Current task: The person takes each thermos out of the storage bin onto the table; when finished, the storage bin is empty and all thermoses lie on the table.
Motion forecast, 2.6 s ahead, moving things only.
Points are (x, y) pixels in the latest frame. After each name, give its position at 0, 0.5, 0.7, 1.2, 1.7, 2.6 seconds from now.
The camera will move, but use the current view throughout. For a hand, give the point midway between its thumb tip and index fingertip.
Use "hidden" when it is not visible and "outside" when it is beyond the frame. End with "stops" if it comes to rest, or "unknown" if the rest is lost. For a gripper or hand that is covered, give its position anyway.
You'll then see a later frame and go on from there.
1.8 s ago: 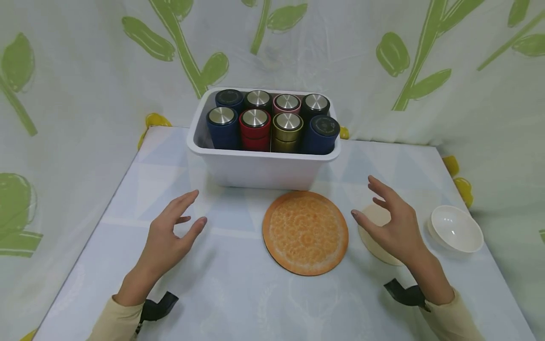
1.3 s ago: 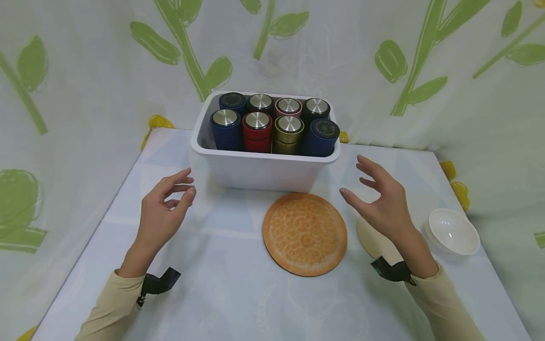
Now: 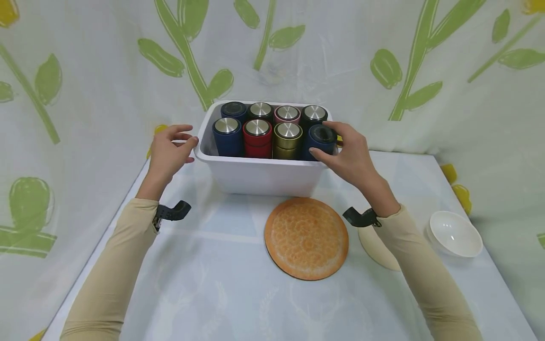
navy blue thermos with black lid: (319, 143) (318, 143) (318, 143) (319, 138) (321, 128) (343, 89)
right hand: (316, 137) (312, 137) (311, 135) (314, 127) (322, 105) (354, 43)

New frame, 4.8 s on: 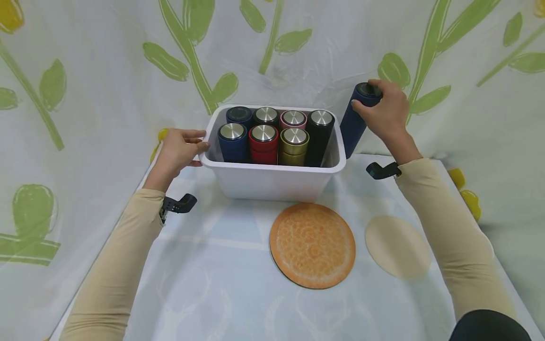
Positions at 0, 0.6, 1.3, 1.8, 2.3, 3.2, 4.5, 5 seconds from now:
navy blue thermos with black lid: (356, 119) (350, 132) (355, 134) stops
right hand: (362, 88) (355, 104) (359, 106) (363, 98) (349, 90) (318, 113) (313, 121) (319, 113)

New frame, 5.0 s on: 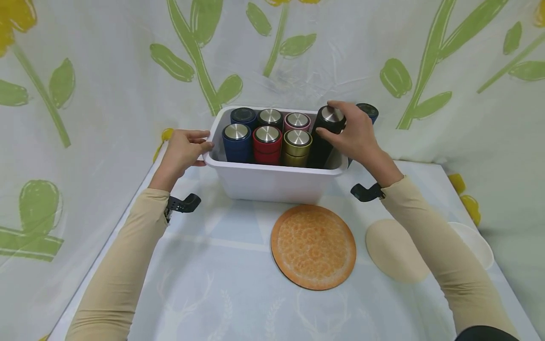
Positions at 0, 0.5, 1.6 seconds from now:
black thermos with silver lid: (324, 136) (330, 124) (357, 82)
right hand: (322, 115) (331, 96) (370, 46)

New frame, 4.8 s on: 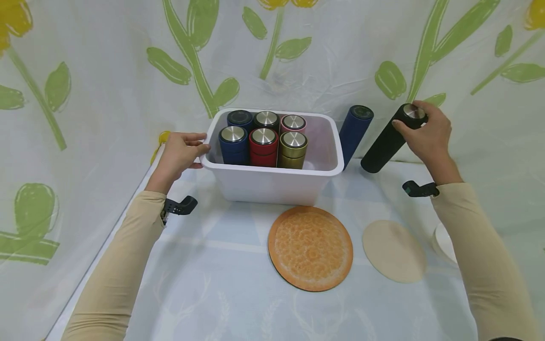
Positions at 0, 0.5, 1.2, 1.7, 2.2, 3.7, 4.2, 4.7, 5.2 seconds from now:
black thermos with silver lid: (391, 140) (383, 143) stops
right hand: (405, 111) (395, 116) (392, 115) (395, 110) (401, 105) (351, 107) (328, 123) (311, 135) (297, 141)

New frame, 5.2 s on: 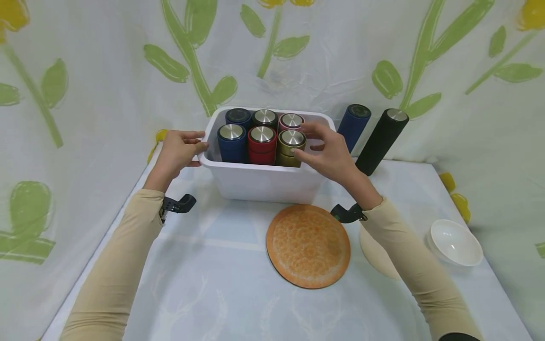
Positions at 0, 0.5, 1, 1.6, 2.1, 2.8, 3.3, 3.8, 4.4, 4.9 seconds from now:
gold thermos with silver lid: (290, 149) (290, 149) (291, 150) (293, 149) (307, 142) (321, 130) (345, 118) (379, 117) (409, 122) (431, 130)
right hand: (295, 139) (286, 143) (285, 147) (287, 145) (302, 133) (325, 109) (359, 94) (401, 93) (433, 96) (460, 100)

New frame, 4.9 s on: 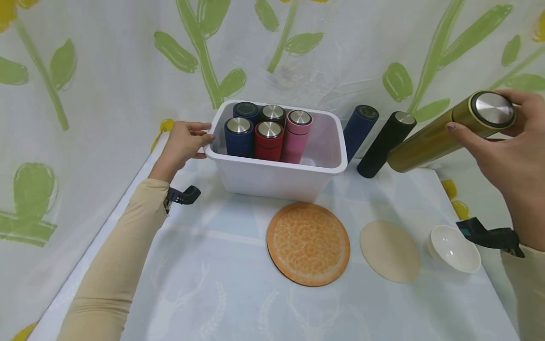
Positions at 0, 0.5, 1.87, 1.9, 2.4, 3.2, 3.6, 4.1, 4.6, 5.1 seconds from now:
gold thermos with silver lid: (443, 135) (451, 142) (420, 149) (420, 149) (422, 154) stops
right hand: (476, 107) (483, 114) (440, 123) (440, 124) (446, 128) (443, 129) (454, 118) (460, 111) (450, 105) (429, 104)

